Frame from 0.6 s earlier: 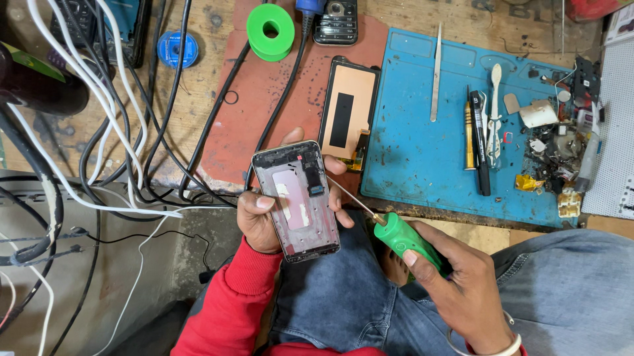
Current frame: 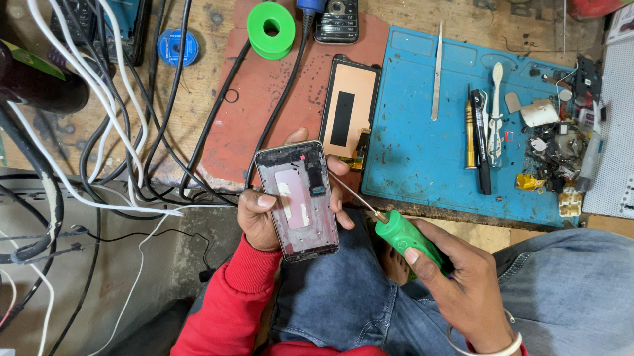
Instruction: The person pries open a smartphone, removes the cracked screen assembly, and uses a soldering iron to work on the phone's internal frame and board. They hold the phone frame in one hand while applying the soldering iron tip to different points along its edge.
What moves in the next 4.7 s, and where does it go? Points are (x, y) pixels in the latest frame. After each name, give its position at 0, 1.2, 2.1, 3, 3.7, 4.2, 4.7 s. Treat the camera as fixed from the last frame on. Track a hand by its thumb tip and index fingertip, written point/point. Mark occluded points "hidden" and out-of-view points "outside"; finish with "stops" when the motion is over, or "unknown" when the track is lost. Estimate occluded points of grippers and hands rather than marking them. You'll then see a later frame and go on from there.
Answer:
open smartphone frame: (297, 202) (294, 202) (296, 201) (299, 205) (299, 208) (306, 190) (279, 131)
left hand: (269, 201)/(303, 126) (264, 199)/(297, 132) (266, 199)/(298, 125) (272, 204)/(311, 131) (272, 209)/(314, 139) (280, 171)/(305, 118) (272, 112)/(241, 77)
right hand: (411, 254)/(417, 224) (411, 256)/(417, 225) (408, 259)/(411, 229) (413, 253)/(419, 224) (416, 250)/(423, 221) (422, 246)/(423, 216) (413, 256)/(406, 225)

